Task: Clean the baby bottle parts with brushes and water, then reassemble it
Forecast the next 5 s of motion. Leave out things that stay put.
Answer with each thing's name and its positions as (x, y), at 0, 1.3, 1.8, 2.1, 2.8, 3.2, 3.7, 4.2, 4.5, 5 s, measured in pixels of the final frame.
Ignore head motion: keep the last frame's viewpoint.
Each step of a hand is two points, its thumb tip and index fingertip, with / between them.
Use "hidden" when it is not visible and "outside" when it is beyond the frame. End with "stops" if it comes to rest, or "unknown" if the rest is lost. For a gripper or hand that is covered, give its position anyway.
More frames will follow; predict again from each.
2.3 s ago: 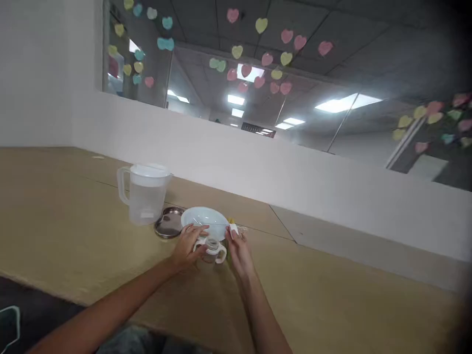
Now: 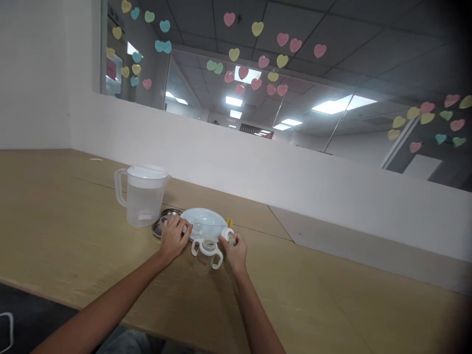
white bottle collar ring: (227, 234) (226, 233) (227, 233) (223, 234) (209, 234) stops
translucent water pitcher: (145, 196) (145, 196) (145, 196) (145, 196) (145, 196) (145, 196) (162, 196) (177, 196) (185, 196) (184, 201)
left hand: (191, 226)/(190, 228) (193, 228)/(194, 226) (192, 227)/(194, 225) (192, 226)/(194, 225) (192, 226)/(194, 225) (145, 201)/(132, 193) unknown
right hand: (222, 236)/(233, 243) (219, 244)/(224, 229) (221, 235)/(229, 228) (220, 235)/(226, 229) (222, 234)/(219, 232) (252, 240)/(249, 240) (250, 242)/(247, 241) stops

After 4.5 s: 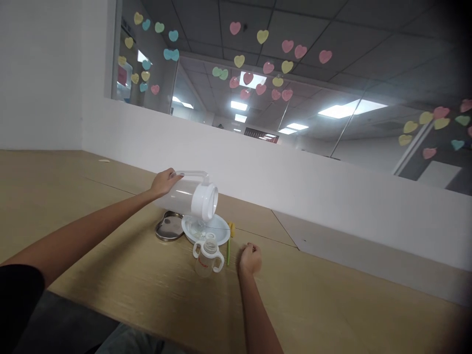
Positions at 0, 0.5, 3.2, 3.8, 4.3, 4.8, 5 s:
translucent water pitcher: (188, 198) (187, 203) (150, 196) stops
yellow sponge brush with green handle: (231, 236) (231, 236) (231, 236) (232, 234) (245, 229) (215, 216) (208, 218)
left hand: (181, 175)/(174, 180) (181, 179)/(175, 182) (132, 204)/(128, 204) (198, 226)/(193, 229) (199, 223)/(199, 224) (198, 224)/(198, 222) (195, 225)/(197, 222)
right hand: (251, 245)/(248, 245) (250, 245)/(247, 245) (229, 241)/(230, 249) (228, 245)/(229, 252) (241, 239)/(238, 244) (226, 235)/(225, 233) (224, 237)/(223, 236)

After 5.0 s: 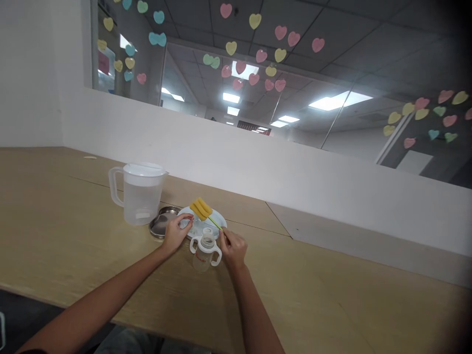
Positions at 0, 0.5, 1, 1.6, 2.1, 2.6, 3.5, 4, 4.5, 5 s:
bottle straw with white weight: (192, 220) (193, 220) (193, 220) (194, 219) (192, 220) (187, 209) (172, 214) (156, 222) stops
clear bottle cap: (193, 222) (193, 222) (193, 222) (193, 222) (193, 222) (193, 222) (193, 222) (197, 219) (199, 212) (189, 210)
left hand: (191, 220)/(193, 218) (192, 223)/(196, 219) (191, 223)/(195, 219) (192, 223)/(195, 219) (192, 223)/(193, 217) (185, 215)/(184, 209) (174, 214)/(176, 216) (197, 222)/(200, 219) (199, 215)/(199, 211) (186, 206)/(190, 204)

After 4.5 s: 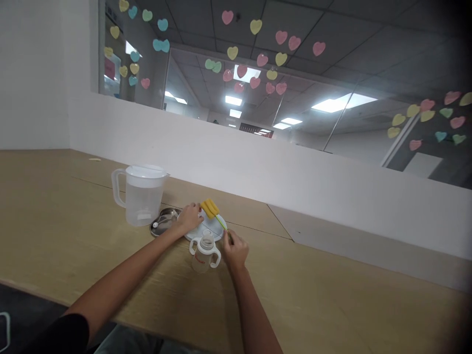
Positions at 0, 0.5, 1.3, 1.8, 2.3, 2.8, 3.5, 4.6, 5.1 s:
yellow sponge brush with green handle: (215, 215) (210, 222) (208, 224) (229, 212) (224, 214) (222, 214) (221, 216) (221, 215) (224, 212)
clear bottle cap: (200, 213) (190, 212) (196, 217) (173, 207) (173, 217) hidden hidden hidden hidden
clear silicone nipple: hidden hidden hidden hidden hidden (194, 229) (196, 218) (170, 214) hidden
left hand: (200, 217)/(200, 212) (186, 207)/(191, 206) (197, 220)/(201, 211) (175, 207)/(171, 196) (172, 220)/(176, 206) (174, 218)/(181, 205) (194, 221)/(198, 213) (173, 215)/(170, 212) (188, 211)/(188, 213)
right hand: (227, 231)/(226, 232) (225, 235)/(224, 237) (224, 236)/(224, 237) (236, 232)/(235, 232) (234, 231)/(232, 234) (233, 232)/(231, 235) (233, 233)/(231, 235) (233, 232)/(232, 233) (234, 229)/(234, 230)

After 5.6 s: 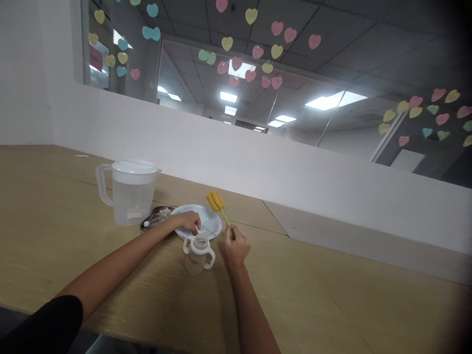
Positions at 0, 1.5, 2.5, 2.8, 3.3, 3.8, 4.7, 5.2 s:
white bottle collar ring: (201, 232) (181, 217) (186, 214) (178, 203) (165, 216) (164, 223) (159, 227) (159, 227)
yellow sponge brush with green handle: (220, 208) (201, 217) (200, 222) (202, 216) (209, 212) stops
left hand: (196, 234)/(199, 232) (184, 219)/(187, 204) (185, 215)/(191, 213) (178, 207)/(177, 197) (165, 218)/(169, 210) (167, 226)/(167, 219) (199, 245)/(198, 232) (207, 274)/(203, 251)
right hand: (230, 226)/(229, 228) (218, 230)/(220, 234) (218, 235)/(217, 238) (218, 232)/(219, 238) (222, 230)/(223, 236) stops

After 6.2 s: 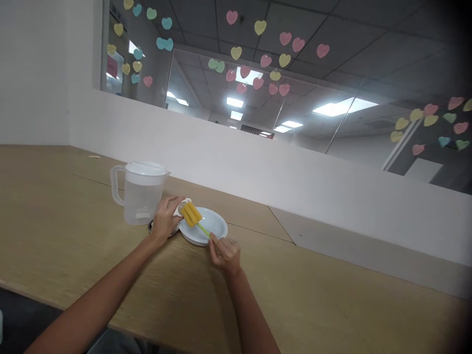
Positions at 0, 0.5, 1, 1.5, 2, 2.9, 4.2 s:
baby bottle with white handles: (178, 211) (192, 216) (193, 217) (180, 191) (195, 204) (202, 252) (201, 256)
yellow sponge brush with green handle: (196, 221) (197, 223) (199, 222) (218, 212) (229, 229) (227, 224) (227, 224)
left hand: (182, 212)/(184, 199) (192, 221)/(205, 215) (193, 221)/(205, 215) (190, 193)/(197, 192) (206, 213)/(204, 187) (210, 253)/(206, 236) (173, 219)/(167, 227)
right hand: (212, 241)/(210, 234) (209, 240)/(208, 233) (212, 239)/(211, 234) (233, 236)/(229, 230) (235, 241)/(233, 244) (219, 233)/(220, 236) (219, 233)/(217, 240)

